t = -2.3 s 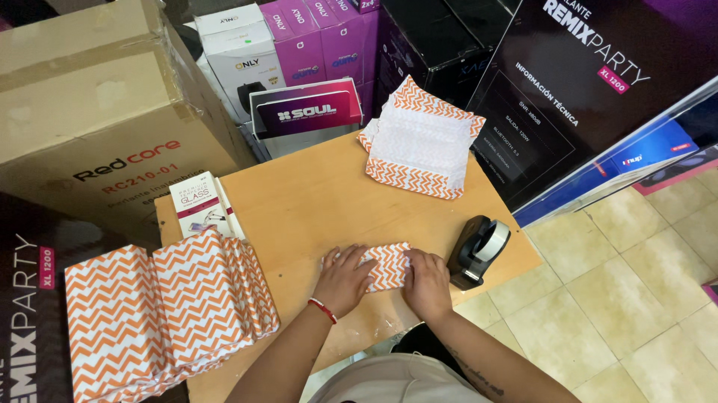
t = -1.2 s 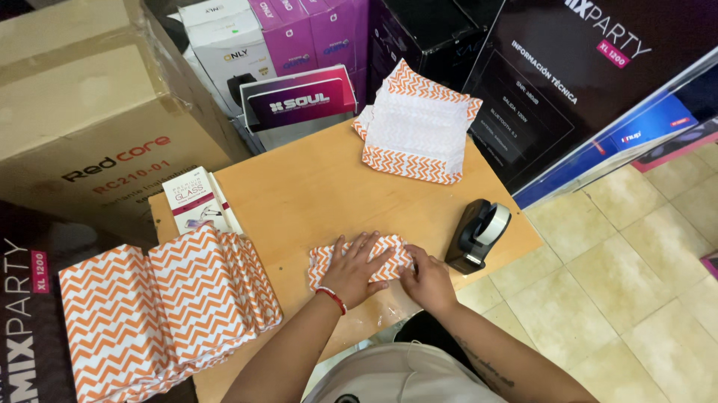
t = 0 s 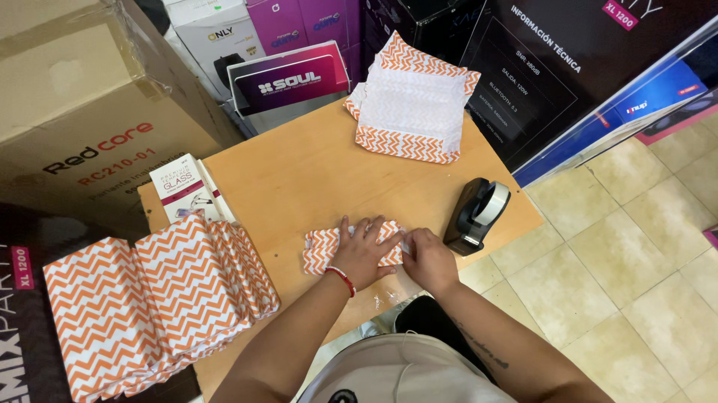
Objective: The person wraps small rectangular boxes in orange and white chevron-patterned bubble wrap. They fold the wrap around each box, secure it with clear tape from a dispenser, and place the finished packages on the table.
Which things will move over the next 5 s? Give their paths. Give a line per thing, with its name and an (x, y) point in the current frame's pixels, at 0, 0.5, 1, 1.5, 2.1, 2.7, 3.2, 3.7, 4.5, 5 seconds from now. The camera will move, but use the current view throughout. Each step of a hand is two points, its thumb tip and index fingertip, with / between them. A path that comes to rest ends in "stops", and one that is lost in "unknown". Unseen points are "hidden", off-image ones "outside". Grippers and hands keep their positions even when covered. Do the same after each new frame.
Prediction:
small chevron-wrapped package: (352, 247) (352, 249) (351, 251) (351, 251) (350, 252) (349, 252) (341, 223) (376, 221) (377, 239) (377, 240)
left hand: (393, 270)/(399, 235) (395, 271)/(399, 237) (404, 272)/(397, 238) (404, 270)/(397, 238) (405, 271)/(403, 229) (400, 272)/(402, 225) (375, 253)/(391, 227) (409, 264)/(415, 260) (366, 240)/(360, 236) (363, 239)/(359, 224)
right hand: (403, 257)/(407, 246) (404, 243)/(405, 228) (406, 238)/(405, 235) (408, 245)/(406, 246) (405, 245)/(404, 246) (398, 254)/(398, 249) (423, 228)/(419, 219) (386, 219)/(393, 186) (393, 232)/(398, 227) (400, 228)/(388, 213)

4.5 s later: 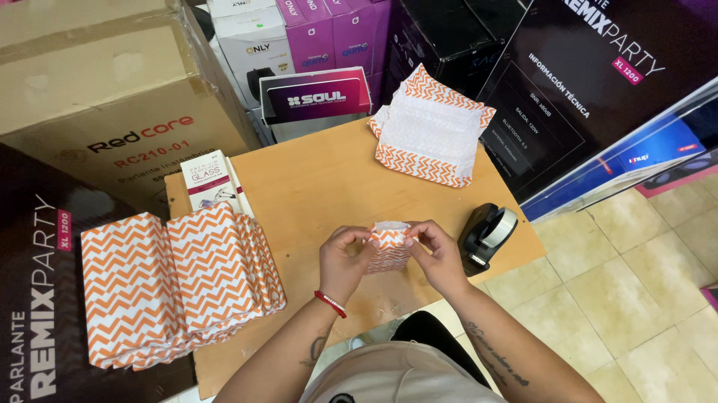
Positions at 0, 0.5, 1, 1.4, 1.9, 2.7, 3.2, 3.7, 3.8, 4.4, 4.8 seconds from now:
piece of clear tape: hidden hidden hidden hidden hidden (473, 265) (460, 272) (408, 263) (399, 255) (388, 252) (387, 253)
left hand: (378, 245)/(373, 240) (374, 245)/(371, 232) (376, 249)/(377, 242) (376, 256)/(377, 250) (376, 258)/(378, 250) (379, 256)/(380, 250) (379, 258)/(379, 252) (389, 263)/(387, 256) stops
right hand: (404, 241)/(409, 237) (411, 238)/(400, 223) (403, 247)/(401, 240) (399, 250)/(400, 243) (456, 263)/(465, 247) (476, 273)/(470, 275) (464, 276)/(457, 277) (413, 265)/(408, 274) (407, 259)/(402, 267) (392, 253)/(394, 261) (388, 255)/(397, 256)

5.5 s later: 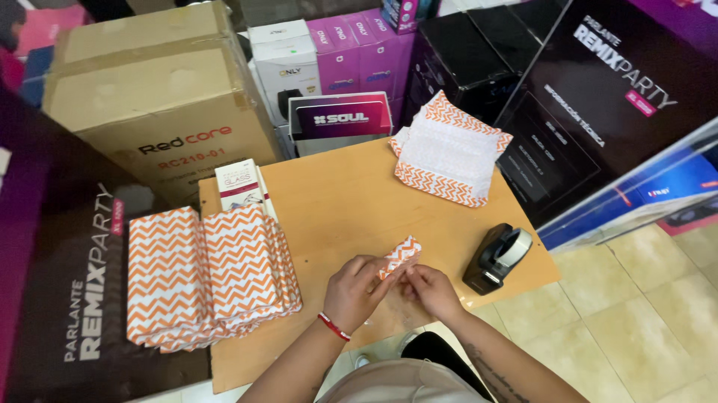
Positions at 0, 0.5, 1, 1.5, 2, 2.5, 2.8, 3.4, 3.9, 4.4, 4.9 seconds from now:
small chevron-wrapped package: (399, 257) (336, 236) (231, 262) stops
chevron bubble wrap sheet: (450, 152) (450, 152) (450, 152) (450, 152) (448, 151) (439, 147) (422, 176) (395, 220) (355, 231) (374, 231) (378, 252)
chevron bubble wrap sheet: (398, 142) (398, 142) (398, 142) (398, 142) (398, 142) (475, 115) (457, 133) (423, 156) (410, 175) (446, 162) (462, 156)
left hand: (395, 275)/(392, 263) (331, 294)/(336, 290) (228, 318)/(231, 293) (313, 286)/(325, 273) (415, 256)/(422, 249) (407, 225)/(407, 224) (388, 217)/(386, 223) (354, 247)/(327, 236) (333, 254)/(328, 253) (347, 266)/(334, 259) (337, 221)/(343, 213)
right hand: (412, 270)/(405, 281) (378, 235)/(372, 207) (262, 290)/(262, 250) (333, 265)/(322, 237) (473, 202)/(475, 192) (466, 198)/(459, 183) (459, 222)/(448, 210) (453, 231)/(453, 236) (432, 239)/(418, 236) (434, 211)/(426, 192) (444, 197)/(443, 186)

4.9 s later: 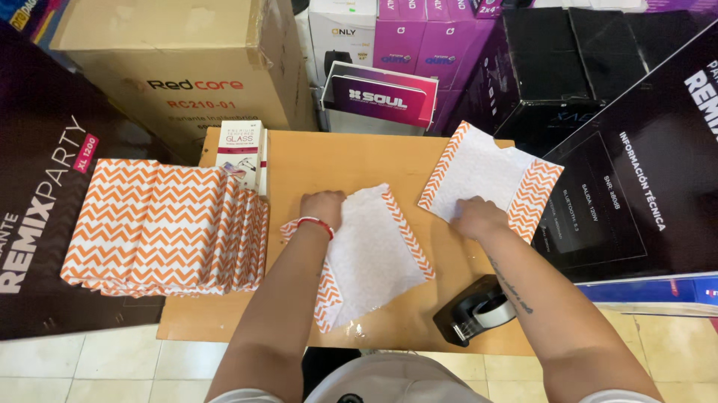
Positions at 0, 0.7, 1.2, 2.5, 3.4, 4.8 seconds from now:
chevron bubble wrap sheet: (365, 255) (370, 262) (364, 261) (349, 256) (346, 257) (334, 254)
white tempered glass box: (239, 153) (239, 153) (240, 152) (346, 243) (350, 251) (341, 242)
left hand: (332, 211)/(343, 203) (353, 198)/(348, 179) (270, 167)/(261, 150) (359, 282)/(342, 246) (353, 274)/(346, 248) (336, 271)/(333, 250)
right hand: (455, 221)/(461, 208) (405, 265)/(380, 242) (399, 271)/(379, 244) (386, 266)/(380, 252) (395, 283)/(410, 263) (350, 275)/(361, 244)

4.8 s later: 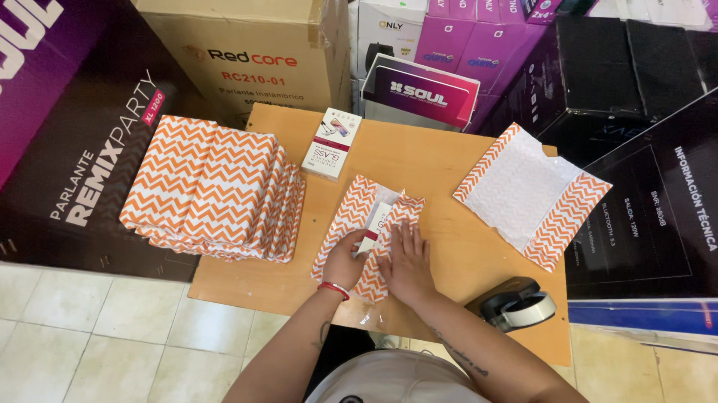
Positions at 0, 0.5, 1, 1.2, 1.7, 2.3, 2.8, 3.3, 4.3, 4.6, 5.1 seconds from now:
chevron bubble wrap sheet: (368, 236) (366, 235) (369, 237) (374, 239) (385, 240) (381, 245) (384, 247) (388, 248) (394, 245) stops
left hand: (365, 255)/(364, 234) (365, 254)/(364, 234) (337, 240)/(330, 225) (341, 243)/(338, 240) (373, 263)/(369, 259) (359, 267)/(373, 252) (370, 283)/(382, 234) (381, 286)/(385, 229) (389, 282)/(392, 226) stops
right hand: (380, 259)/(394, 231) (377, 266)/(388, 236) (376, 265)/(386, 235) (376, 265)/(386, 234) (382, 269)/(387, 237) (375, 269)/(382, 236) (380, 273)/(391, 232) (400, 302)/(400, 280) (487, 334)/(477, 337) (477, 334)/(468, 336) (476, 333)/(465, 331)

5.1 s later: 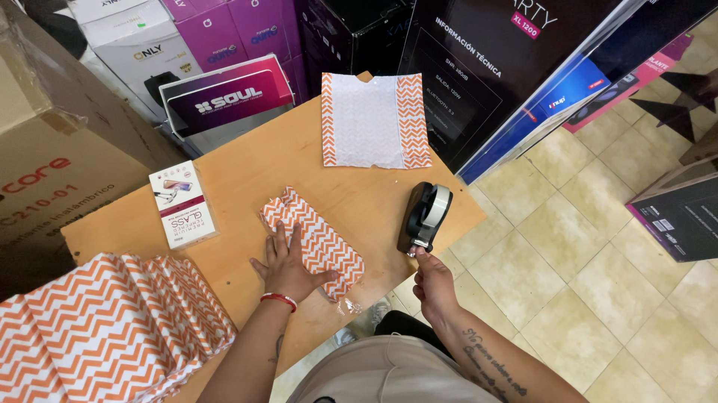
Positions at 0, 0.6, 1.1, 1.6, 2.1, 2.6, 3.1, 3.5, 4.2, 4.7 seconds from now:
piece of clear tape: (415, 251) (411, 253) (379, 256) (319, 235) (314, 240) (314, 242) (314, 240) (315, 248) (316, 247) hidden
left hand: (335, 273)/(299, 230) (334, 273)/(299, 231) (336, 272)/(296, 234) (333, 278)/(299, 241) (311, 246)/(307, 241) (314, 244)/(310, 237) (312, 243)/(309, 243) (308, 248)/(308, 248) (311, 248)/(306, 248) (290, 241)/(284, 239)
right hand: (420, 252)/(413, 258) (415, 251)/(409, 255) (382, 260)/(379, 254) (330, 268)/(318, 232) (329, 271)/(318, 237) (330, 271)/(319, 238) (331, 271)/(321, 230) (330, 272)/(332, 219) (329, 273)/(322, 251) (336, 273)/(319, 255)

